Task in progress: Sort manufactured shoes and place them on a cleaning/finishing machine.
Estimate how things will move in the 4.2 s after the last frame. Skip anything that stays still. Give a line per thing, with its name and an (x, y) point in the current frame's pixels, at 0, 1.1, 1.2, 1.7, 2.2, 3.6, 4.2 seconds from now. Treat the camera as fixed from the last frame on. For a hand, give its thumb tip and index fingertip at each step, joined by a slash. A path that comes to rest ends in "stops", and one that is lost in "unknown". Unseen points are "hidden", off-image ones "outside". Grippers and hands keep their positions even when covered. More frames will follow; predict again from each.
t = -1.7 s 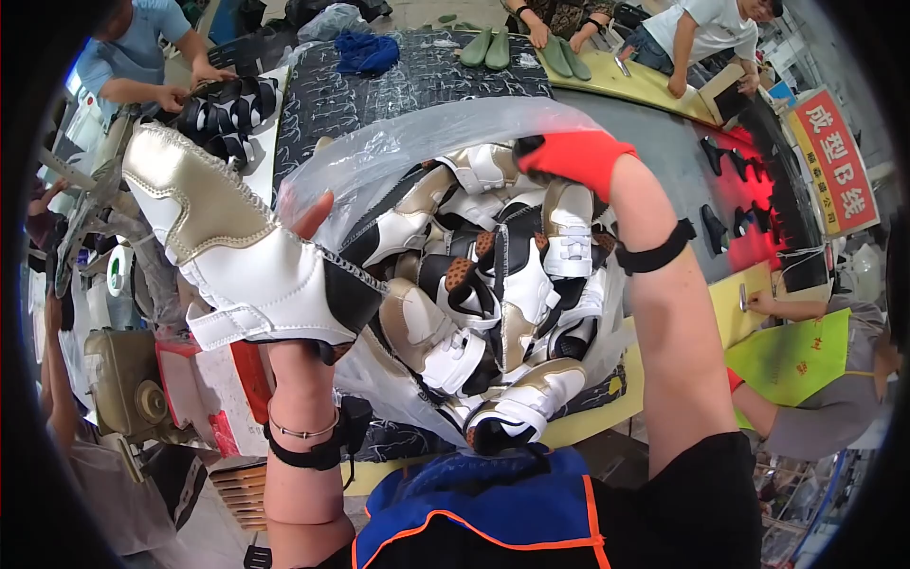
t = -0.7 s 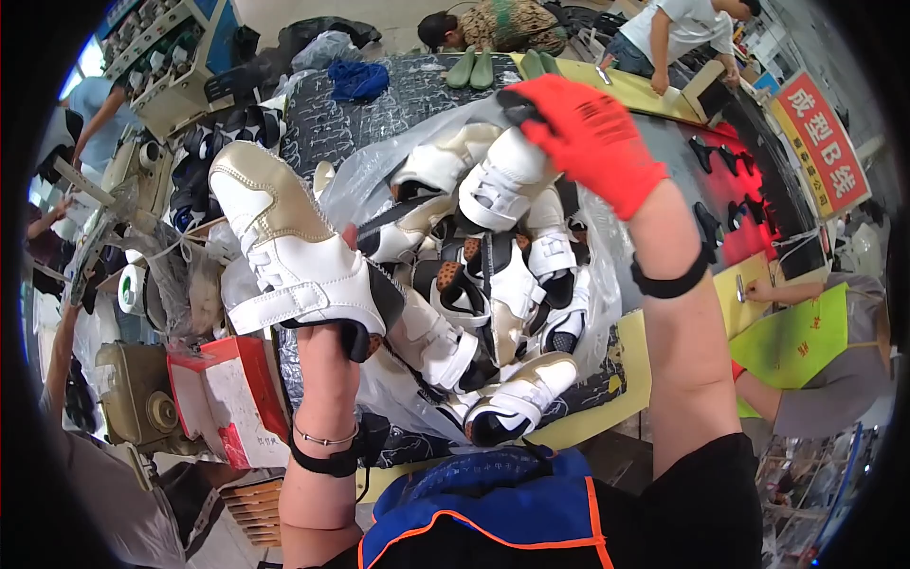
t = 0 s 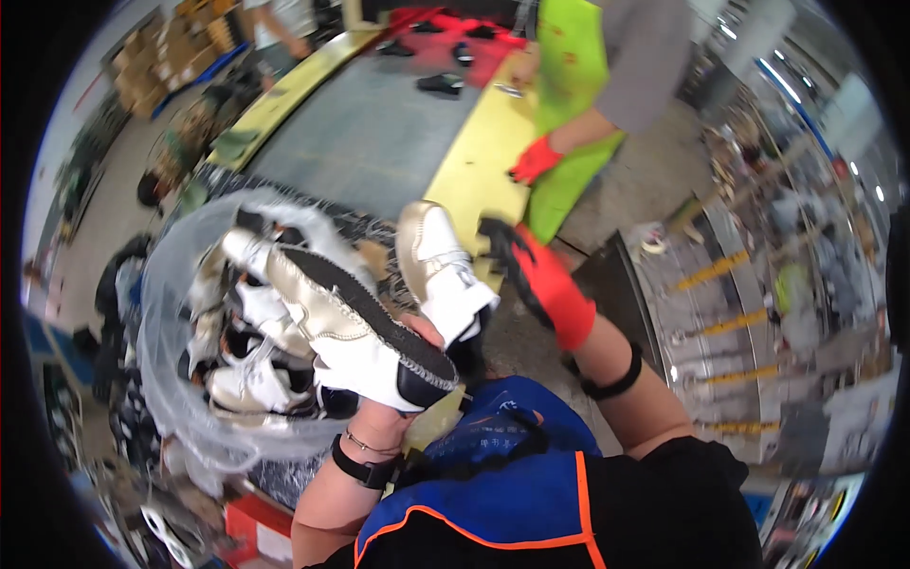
white and gold strap shoe: (348, 324) (756, 280) (739, 284) (690, 258) (752, 234) (740, 261) (730, 272)
white and gold strap shoe: (444, 277) (633, 300) (624, 306) (798, 311) (749, 322) stops
white and gold strap shoe: (263, 388) hidden hidden hidden hidden hidden (335, 364)
left hand: (410, 334)/(428, 343) (573, 343)/(580, 317) (565, 348)/(573, 323) (526, 287)/(541, 287) (583, 283)/(577, 265) (494, 341)/(486, 324) (322, 387)/(303, 369)
right hand: (494, 254)/(481, 230) (623, 323)/(632, 288) (628, 327)/(628, 296) (777, 324)/(790, 322) (723, 326)/(739, 311) (720, 280)/(716, 274) (490, 301)/(486, 270)

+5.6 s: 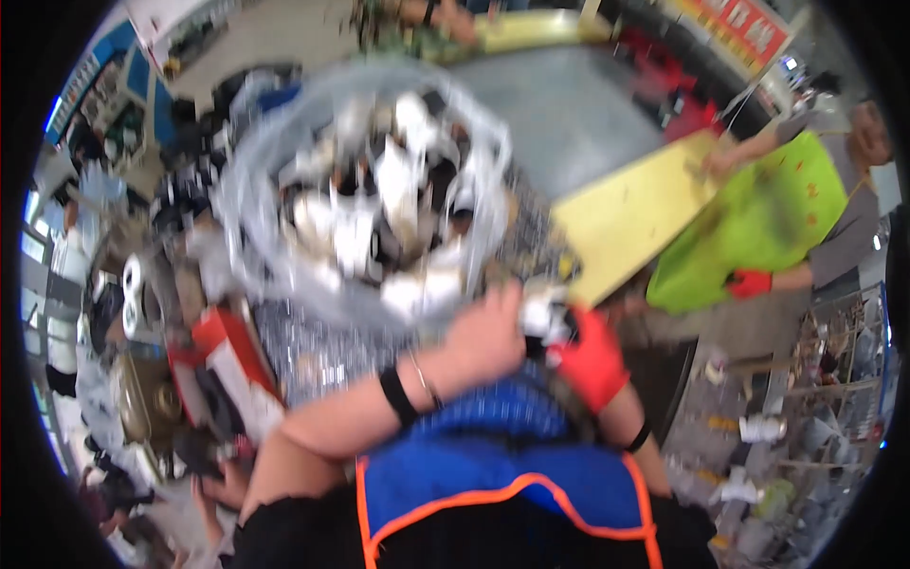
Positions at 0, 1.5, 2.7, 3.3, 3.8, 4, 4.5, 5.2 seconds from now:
white and gold strap shoe: (543, 319) (288, 209) (295, 216) (323, 206) (562, 231) (680, 306) (736, 428) (700, 482)
white and gold strap shoe: hidden hidden (374, 149) (348, 142) (620, 259) (672, 340) (703, 447) (659, 509)
white and gold strap shoe: hidden (356, 123) (343, 165) stops
left hand: (510, 333)/(511, 298) (328, 237)/(317, 227) (333, 244)/(318, 231) (371, 270)/(360, 236) (539, 310)/(547, 268) (578, 339)/(580, 319) (645, 412)/(659, 383) (598, 412)/(593, 396)
right hand: (554, 345)/(563, 306) (359, 135)/(365, 155) (390, 115)/(385, 129) (411, 287)/(380, 282) (583, 343)/(602, 315) (619, 384)/(616, 372) (633, 447)/(697, 433) (638, 499)/(655, 497)

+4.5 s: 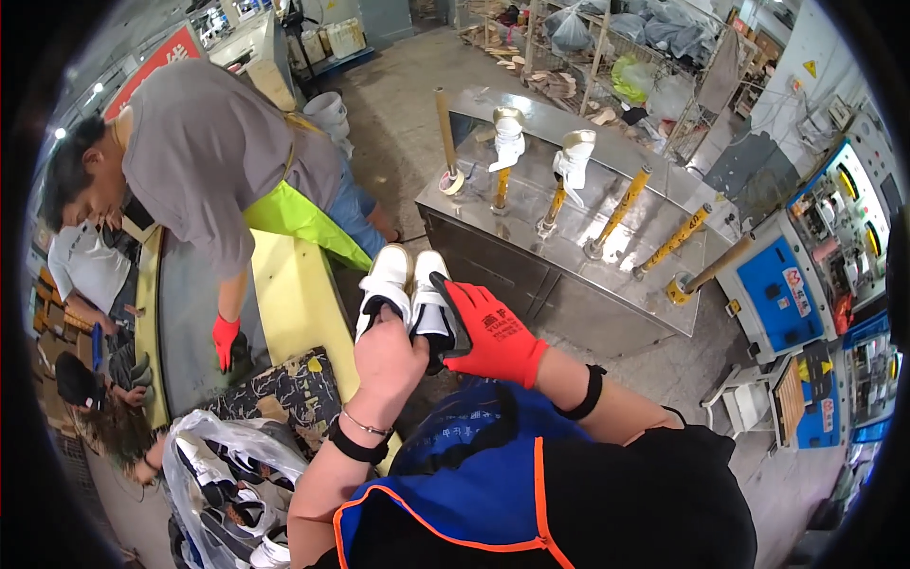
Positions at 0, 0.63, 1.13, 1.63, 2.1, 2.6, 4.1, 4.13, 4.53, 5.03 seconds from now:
white and gold strap shoe: (384, 289) (423, 330) (398, 328) (422, 318) (692, 144) hidden (621, 189) stops
white and gold strap shoe: (434, 299) (545, 308) (689, 220) stops
white and gold strap shoe: hidden hidden hidden hidden hidden hidden (335, 430) (338, 431) (351, 435) (295, 425)
left hand: (417, 337)/(390, 318) (434, 364)/(420, 364) (420, 355)/(411, 341) (435, 352)/(434, 343) (362, 415)/(354, 395) (346, 426)/(337, 417) (340, 450)/(314, 450) (346, 443)/(319, 443) (356, 442)/(328, 445) (322, 438)/(308, 443)
right hand: (445, 362)/(439, 282) (545, 311)/(553, 282) (674, 250)/(681, 231) (442, 325)/(444, 283) (656, 186)/(667, 162) (630, 213)/(631, 192) (315, 418)/(301, 404) (318, 424)/(300, 411) (328, 429)/(319, 428) (326, 435)/(280, 411)

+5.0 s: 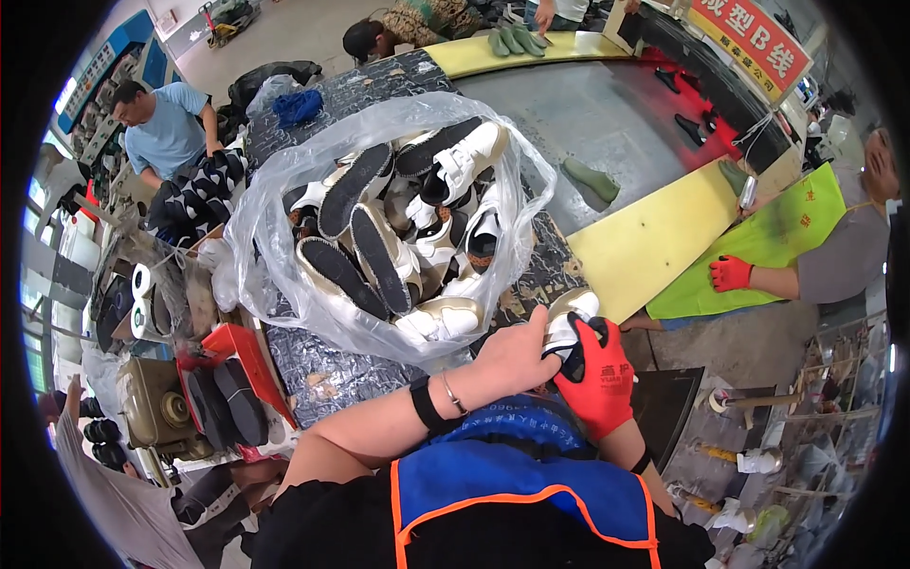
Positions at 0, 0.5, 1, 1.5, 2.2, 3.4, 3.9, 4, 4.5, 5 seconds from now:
white and gold strap shoe: (732, 518) (732, 518) (732, 518) (732, 518) (732, 518) (732, 518) (741, 524) (759, 536) (715, 480) (713, 477)
white and gold strap shoe: (566, 324) (488, 289) (369, 274) (353, 264) (600, 235) (628, 329) (521, 282) (517, 281) (498, 304) (490, 303)
white and gold strap shoe: hidden hidden hidden (364, 153) (650, 273) (620, 382) (541, 361) stops
left hand: (551, 355)/(537, 330) (502, 346)/(486, 335) (387, 317)/(389, 311) (381, 318)/(376, 306) (592, 345)/(583, 309) (586, 355)/(595, 345) (489, 321)/(492, 308) (484, 322)/(488, 308) (472, 348)/(473, 336) (464, 340)/(465, 333)
right hand: (560, 365)/(588, 314) (502, 294)/(497, 268) (422, 233)/(412, 212) (422, 191)/(415, 167) (616, 330)/(619, 330) (689, 461)/(698, 457) (751, 535)/(757, 542) (767, 543)/(775, 550) (770, 464)/(780, 466) (765, 457)/(775, 474)

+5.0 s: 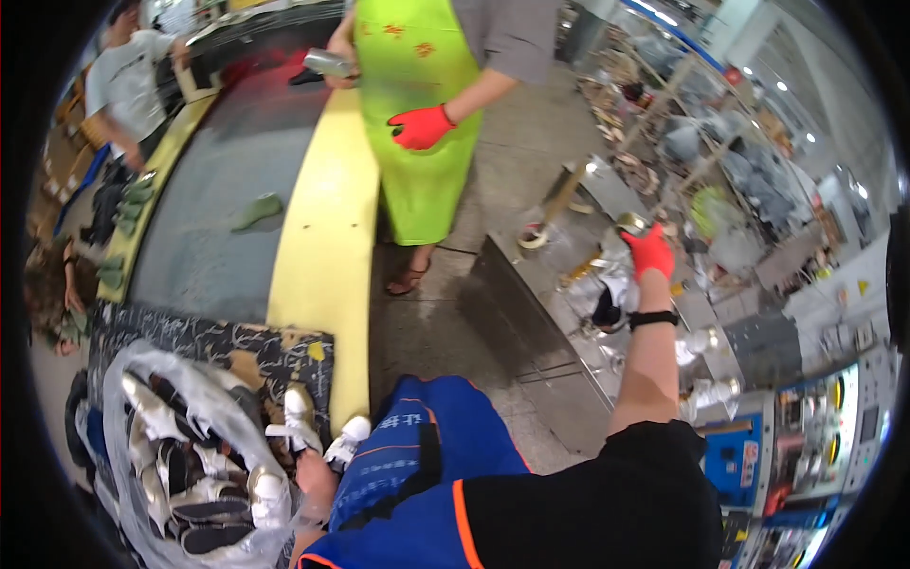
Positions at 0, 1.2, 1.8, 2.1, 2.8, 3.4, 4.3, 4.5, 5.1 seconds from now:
white and gold strap shoe: (623, 242) (494, 218) (123, 282) (123, 282) hidden hidden hidden hidden hidden
white and gold strap shoe: (609, 292) (609, 300) (269, 233) (258, 247) stops
white and gold strap shoe: (299, 420) (292, 418) (278, 436) (272, 434) (470, 350) (450, 402) (519, 405) (514, 427) (558, 421)
white and gold strap shoe: (348, 441) (348, 441) (348, 441) (348, 441) (466, 342) (638, 305) (667, 306) stops
left hand: (319, 460)/(314, 456) (327, 460)/(322, 454) (332, 452)/(330, 449) (331, 453)/(326, 448) (431, 379)/(419, 358) (377, 395)/(365, 387) (439, 414)/(438, 412) (471, 446)/(471, 447) (460, 440)/(468, 433)
right hand: (628, 232)/(659, 224) (587, 221)/(588, 197) (254, 198)/(272, 184) (329, 265)/(326, 255) (452, 374)/(461, 337) (630, 315)/(647, 303) (510, 386)/(523, 346) (472, 405)/(487, 354) (497, 382)/(493, 364)

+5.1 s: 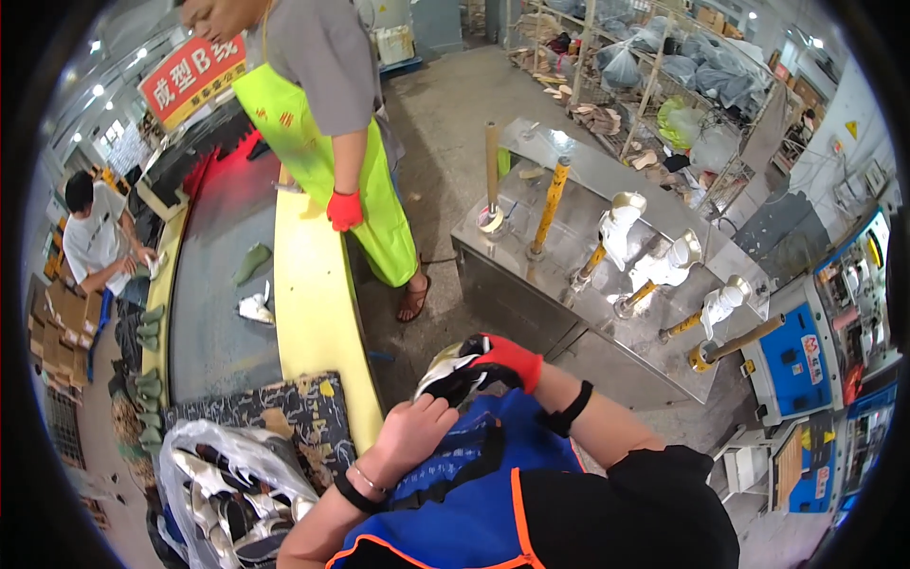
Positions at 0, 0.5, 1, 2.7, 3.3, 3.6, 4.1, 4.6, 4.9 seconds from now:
white and gold strap shoe: (458, 374) (534, 163) (564, 155) (541, 200) (541, 200) (541, 200) (541, 200) hidden hidden
white and gold strap shoe: hidden hidden hidden (306, 467) (311, 457) (331, 459) (350, 455) (371, 482) (376, 476)
left hand: (443, 425)/(448, 417) (381, 440)/(372, 425) (320, 494)/(310, 494) (335, 476)/(277, 456) (318, 477)/(292, 443) (323, 483)/(312, 450) (369, 472)/(358, 460) (395, 501)/(394, 495) (390, 497)/(389, 490)
right hand: (469, 363)/(464, 348) (542, 192)/(540, 179) (470, 192)/(469, 179) (329, 463)/(308, 447) (343, 477)/(300, 433) (329, 433)/(315, 427) (349, 452)/(342, 444) (271, 499)/(260, 494) (254, 511)/(231, 498)

